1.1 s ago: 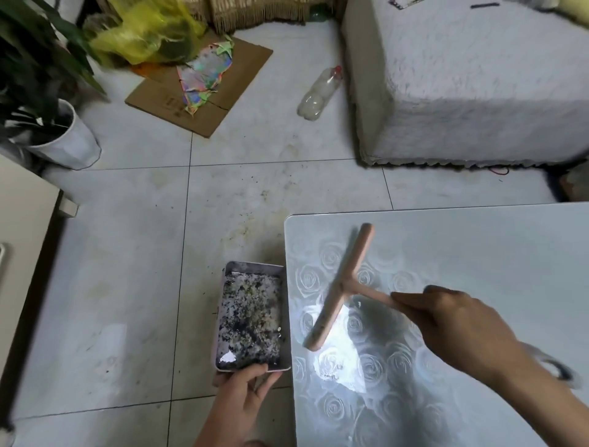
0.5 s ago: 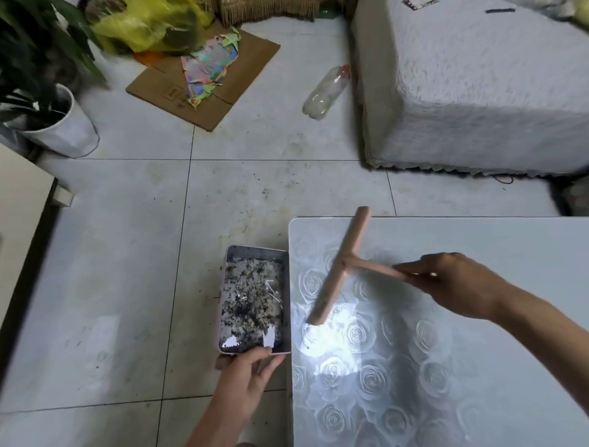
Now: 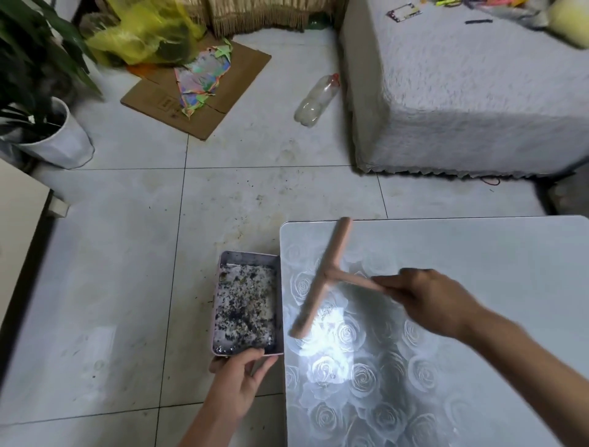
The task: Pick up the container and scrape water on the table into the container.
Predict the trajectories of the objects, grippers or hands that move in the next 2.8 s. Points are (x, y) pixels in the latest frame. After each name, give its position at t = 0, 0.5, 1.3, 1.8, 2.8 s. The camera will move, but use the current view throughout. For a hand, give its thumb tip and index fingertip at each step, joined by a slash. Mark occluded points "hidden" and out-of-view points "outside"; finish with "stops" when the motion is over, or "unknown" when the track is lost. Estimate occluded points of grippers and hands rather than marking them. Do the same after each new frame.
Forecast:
pink squeegee: (331, 273) (269, 268) hidden hidden hidden
lilac rectangular container: (248, 304) (208, 334) outside outside hidden
left hand: (265, 353)/(256, 344) (214, 397)/(213, 383) unknown
right hand: (373, 288)/(349, 274) (321, 310)/(308, 285) unknown

